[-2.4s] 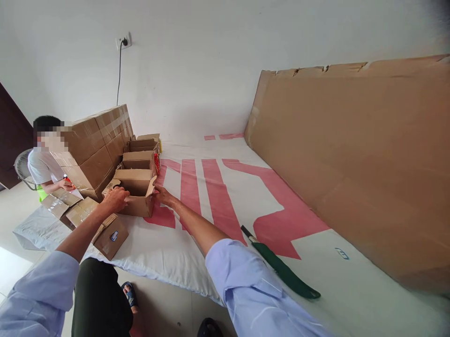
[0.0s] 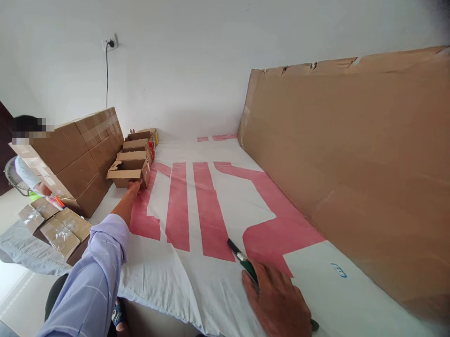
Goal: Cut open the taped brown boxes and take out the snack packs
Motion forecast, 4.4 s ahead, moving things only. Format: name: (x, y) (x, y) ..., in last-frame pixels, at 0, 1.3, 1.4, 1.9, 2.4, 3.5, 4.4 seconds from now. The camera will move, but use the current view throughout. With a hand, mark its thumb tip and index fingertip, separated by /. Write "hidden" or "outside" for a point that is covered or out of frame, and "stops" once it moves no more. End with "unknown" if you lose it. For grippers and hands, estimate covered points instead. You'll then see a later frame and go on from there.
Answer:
open brown cardboard box: (129, 171) (123, 181) stops
taped brown cardboard box: (69, 234) (69, 234) (68, 256) (90, 268) (108, 269) (122, 294) (129, 293)
left hand: (143, 178)/(136, 179) (95, 224)/(98, 217) (79, 226)/(80, 224) (97, 235)/(97, 232) (88, 239)/(95, 229) (103, 264)/(112, 248) (109, 268)/(116, 261)

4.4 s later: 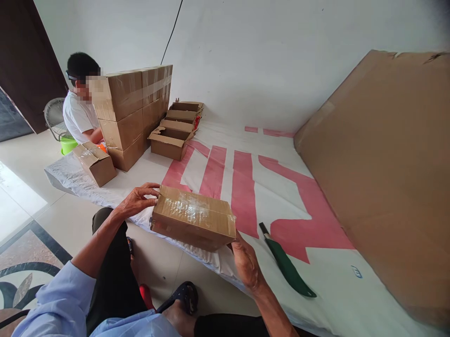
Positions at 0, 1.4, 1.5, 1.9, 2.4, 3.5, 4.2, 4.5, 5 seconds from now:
taped brown cardboard box: (193, 218) (194, 222) (194, 222) (194, 221) (192, 219) (204, 224) (190, 210) (191, 211) (195, 214)
green-handled utility knife: (285, 264) (213, 209) (208, 206) (201, 204) (200, 198) (230, 210) (211, 188) (211, 189) (220, 198)
left hand: (161, 202)/(162, 201) (163, 213)/(172, 203) (163, 213)/(172, 202) (163, 212)/(173, 202) (162, 209)/(172, 200) (168, 209)/(183, 202) (162, 200)/(170, 190) (163, 201)/(171, 191) (166, 203)/(173, 194)
right hand: (229, 235)/(216, 217) (219, 210)/(216, 216) (212, 205)/(211, 214) (206, 202)/(203, 210) (208, 197)/(211, 210) (233, 210)/(230, 218) (201, 185)/(223, 197) (210, 187)/(225, 201) (221, 199)/(218, 206)

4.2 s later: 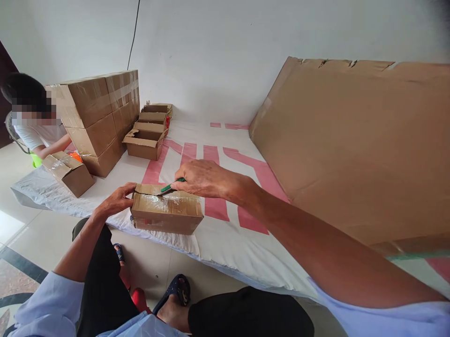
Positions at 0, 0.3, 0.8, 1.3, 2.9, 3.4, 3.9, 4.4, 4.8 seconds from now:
taped brown cardboard box: (167, 210) (167, 210) (171, 212) (176, 215) (176, 208) stops
green-handled utility knife: (171, 187) (174, 188) (184, 195) (203, 200) (241, 195) (242, 223) (262, 236) stops
left hand: (140, 204)/(147, 193) (141, 205)/(148, 194) (144, 206)/(151, 197) (146, 208)/(155, 198) (146, 213)/(154, 185) (147, 207)/(152, 185) (148, 207)/(156, 188) (156, 210)/(155, 186) (156, 214)/(156, 187)
right hand: (171, 185)/(189, 193) (178, 185)/(192, 196) (190, 194)/(189, 201) (205, 200)/(201, 207) (245, 193)/(240, 199) (246, 231)/(244, 223) (196, 216)/(193, 198) (200, 230)/(194, 229) (191, 219)/(199, 201)

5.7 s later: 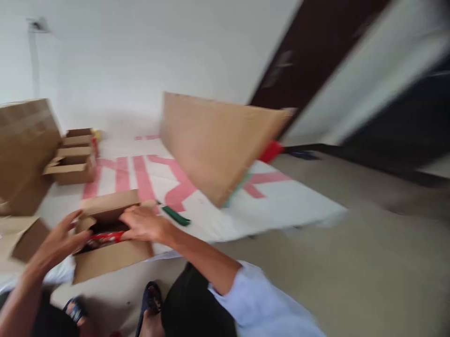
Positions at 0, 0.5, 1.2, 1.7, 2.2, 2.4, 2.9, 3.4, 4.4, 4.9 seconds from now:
taped brown cardboard box: (112, 236) (111, 230) (120, 234) (108, 248) stops
red snack pack: (107, 239) (107, 230) (113, 197) (90, 205) (91, 213) (95, 206) (86, 186) (86, 196) (91, 197) (92, 197)
left hand: (94, 228)/(88, 211) (92, 221)/(96, 211) (99, 236)/(102, 223) (83, 204)/(95, 199) (70, 206)/(73, 195) (76, 216)/(84, 208) (77, 213)/(81, 208) (81, 213)/(86, 212) stops
right hand: (122, 235)/(129, 231) (130, 226)/(128, 227) (138, 190)/(141, 194) (113, 199)/(117, 202) (108, 207)/(114, 206) (102, 188)/(111, 183) (100, 191)/(99, 191) (97, 204)/(98, 201) stops

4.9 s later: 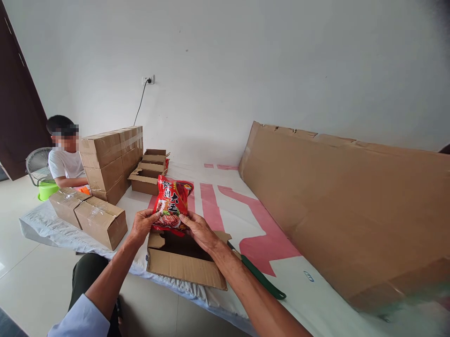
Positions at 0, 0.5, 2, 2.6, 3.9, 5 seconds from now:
taped brown cardboard box: (185, 258) (185, 258) (156, 206) (141, 193) (151, 179) (146, 190)
red snack pack: (172, 204) (171, 201) hidden (164, 185) (169, 178) hidden
left hand: (163, 212)/(163, 216) (162, 210)/(162, 214) (132, 210)/(133, 213) (124, 200)/(127, 200) (145, 183)/(142, 180) (98, 210)/(97, 210)

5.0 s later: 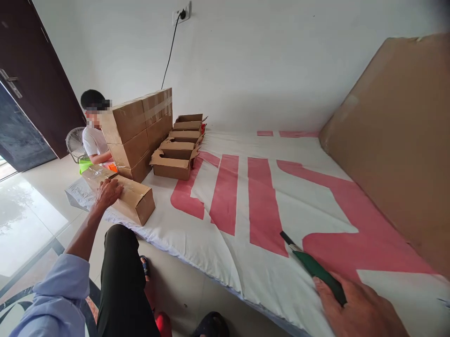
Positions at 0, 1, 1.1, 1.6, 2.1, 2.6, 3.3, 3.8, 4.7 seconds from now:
taped brown cardboard box: (130, 199) (189, 223) (189, 223) (192, 225) stops
green-handled utility knife: (315, 269) (315, 269) (315, 269) (315, 269) (317, 270) (325, 260) (203, 207) (203, 204) (216, 207)
left hand: (120, 186)/(120, 187) (157, 207)/(158, 203) (157, 207)/(158, 203) (162, 211)/(160, 205) (163, 213)/(168, 206) (167, 213)/(169, 207) (166, 217)/(172, 208) stops
right hand: (318, 279)/(310, 264) (320, 280)/(325, 275) (321, 281)/(325, 275) (320, 280)/(325, 276) (319, 280)/(325, 276) (336, 268)/(329, 273) (203, 208)/(206, 214) (205, 205)/(206, 212) (219, 208)/(216, 214)

